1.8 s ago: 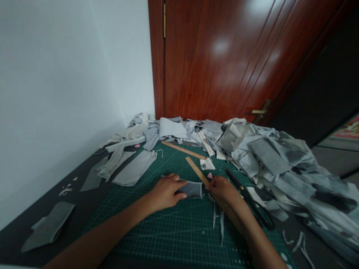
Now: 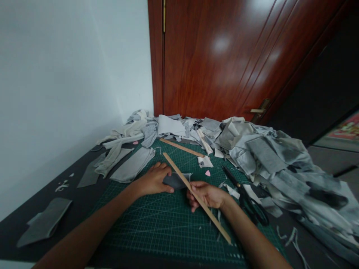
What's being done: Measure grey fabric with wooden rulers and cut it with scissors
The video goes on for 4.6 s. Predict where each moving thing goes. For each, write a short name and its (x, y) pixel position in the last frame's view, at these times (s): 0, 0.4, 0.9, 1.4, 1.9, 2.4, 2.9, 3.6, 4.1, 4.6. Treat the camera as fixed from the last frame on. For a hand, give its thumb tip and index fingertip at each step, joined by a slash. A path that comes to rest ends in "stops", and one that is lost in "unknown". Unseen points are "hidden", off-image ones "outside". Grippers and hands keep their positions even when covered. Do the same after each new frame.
wooden ruler: (192, 191) (211, 168) (185, 176) (183, 189) (181, 190) (182, 191) (181, 192) (178, 192) (176, 208) (178, 212)
grey rectangular fabric piece: (173, 180) (173, 179) (171, 184) (174, 181) (175, 184) (178, 186) (179, 187) (179, 186) (178, 200) (176, 201)
short thin fabric strip: (211, 217) (213, 192) (222, 184) (222, 184) (222, 184) hidden hidden hidden hidden hidden
long thin grey fabric strip: (219, 221) (219, 221) (219, 221) (219, 221) (219, 221) (219, 221) (219, 221) (228, 223) hidden hidden
left hand: (173, 191)/(171, 178) (175, 195)/(175, 183) (183, 241)/(198, 212) (183, 184)/(184, 183) (174, 194)/(180, 189) (174, 199)/(179, 192) (173, 199)/(178, 193) (174, 197)/(175, 196) (172, 212)/(175, 216) (172, 216)/(179, 210)
right hand: (192, 187)/(192, 190) (211, 165)/(210, 169) (188, 185)/(182, 174) (181, 195)/(178, 189) (188, 187)/(183, 190) (210, 173)/(209, 174) (212, 168)/(211, 170) (245, 248)/(226, 227) outside (197, 209)/(187, 213)

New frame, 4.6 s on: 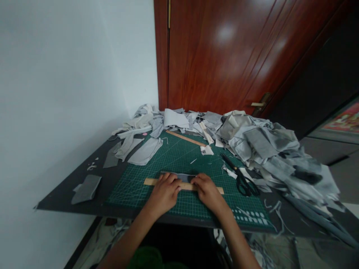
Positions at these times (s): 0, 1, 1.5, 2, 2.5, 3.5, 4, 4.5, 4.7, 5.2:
left hand: (179, 189)/(183, 185) (176, 184)/(182, 179) (181, 189)/(186, 188) (182, 190)/(187, 187) (183, 190)/(187, 187) (184, 193)/(190, 190) (183, 191)/(187, 194) (175, 188)/(185, 190) (172, 183)/(178, 187) (165, 182)/(170, 184)
right hand: (198, 184)/(190, 187) (196, 190)/(192, 189) (200, 190)/(196, 192) stops

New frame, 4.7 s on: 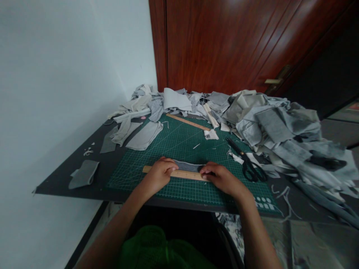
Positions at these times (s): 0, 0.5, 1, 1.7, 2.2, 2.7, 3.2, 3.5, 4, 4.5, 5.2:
pink tailor's chalk: hidden hidden hidden hidden hidden hidden (210, 164) (188, 173) hidden hidden hidden
left hand: (172, 168)/(179, 172) (166, 167)/(171, 169) (165, 168)/(169, 170) (163, 168)/(165, 171) (178, 180)/(183, 185) (182, 173)/(185, 178) (180, 164)/(184, 171) (175, 159)/(182, 166) (170, 156)/(183, 168) (160, 152)/(182, 167) (153, 148)/(177, 164)
right hand: (204, 176)/(200, 178) (204, 175)/(200, 177) (205, 176)/(201, 178) (204, 176)/(200, 179) (204, 177)/(199, 179) (212, 166)/(207, 168) (207, 165)/(202, 166) (190, 176)/(184, 176) (185, 181)/(175, 176) (184, 182)/(176, 180) (166, 180)/(162, 179)

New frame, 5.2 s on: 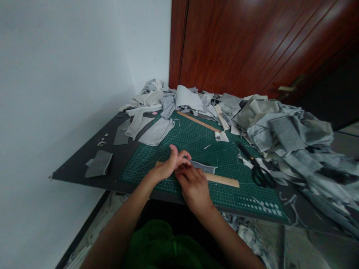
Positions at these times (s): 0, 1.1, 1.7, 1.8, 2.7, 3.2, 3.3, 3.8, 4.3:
left hand: (171, 144)/(191, 161) (176, 141)/(190, 164) (176, 145)/(192, 166) (175, 147)/(191, 167) (177, 151)/(193, 168) stops
right hand: (180, 176)/(175, 175) (171, 173)/(169, 172) (177, 175)/(174, 173) (179, 176)/(176, 175) (202, 180)/(192, 176) (200, 182)/(190, 176) (197, 181)/(188, 176) (194, 179)/(190, 177) (213, 183)/(208, 184)

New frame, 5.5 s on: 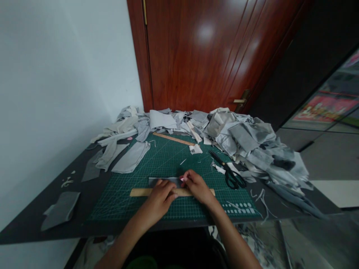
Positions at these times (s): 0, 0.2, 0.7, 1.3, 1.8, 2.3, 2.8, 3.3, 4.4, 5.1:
wooden ruler: (173, 139) (173, 139) (173, 139) (173, 139) (171, 139) (176, 141) (163, 167) (170, 182) (171, 184) (170, 185)
pink tailor's chalk: (182, 179) (182, 179) (176, 198) hidden hidden hidden hidden hidden hidden hidden
small white printed scrap: (195, 149) (195, 149) (195, 149) (195, 149) (196, 152) (197, 155) stops
left hand: (175, 194)/(177, 195) (177, 195)/(179, 197) (177, 201)/(179, 192) (181, 204)/(178, 191) (182, 205)/(177, 191) (183, 204)/(177, 191) (182, 203)/(178, 190) (182, 204)/(179, 191) (183, 205)/(179, 192) (184, 210)/(180, 193)
right hand: (183, 178)/(184, 181) (184, 178)/(183, 181) (180, 197)/(176, 200) (159, 213)/(164, 218) (181, 147)/(183, 143) (188, 146)/(191, 142) (185, 176)/(187, 175) (190, 188)/(194, 190) (174, 182)/(174, 183) (180, 185)/(180, 185)

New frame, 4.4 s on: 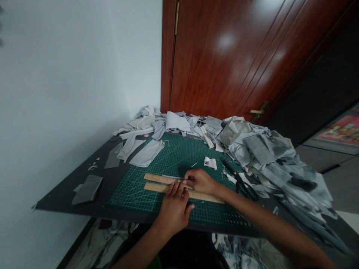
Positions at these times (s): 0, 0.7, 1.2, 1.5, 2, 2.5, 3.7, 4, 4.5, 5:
left hand: (192, 205)/(189, 192) (194, 210)/(190, 193) (194, 212)/(190, 194) (191, 212)/(189, 193) (190, 209)/(189, 192) (191, 208)/(189, 191) (193, 211)/(190, 184) stops
right hand: (185, 182)/(185, 183) (191, 186)/(191, 185) (192, 188)/(192, 185) (199, 183)/(199, 184) (213, 189)/(213, 184) (214, 190)/(213, 183) (209, 168)/(208, 165) (207, 166)/(207, 165) stops

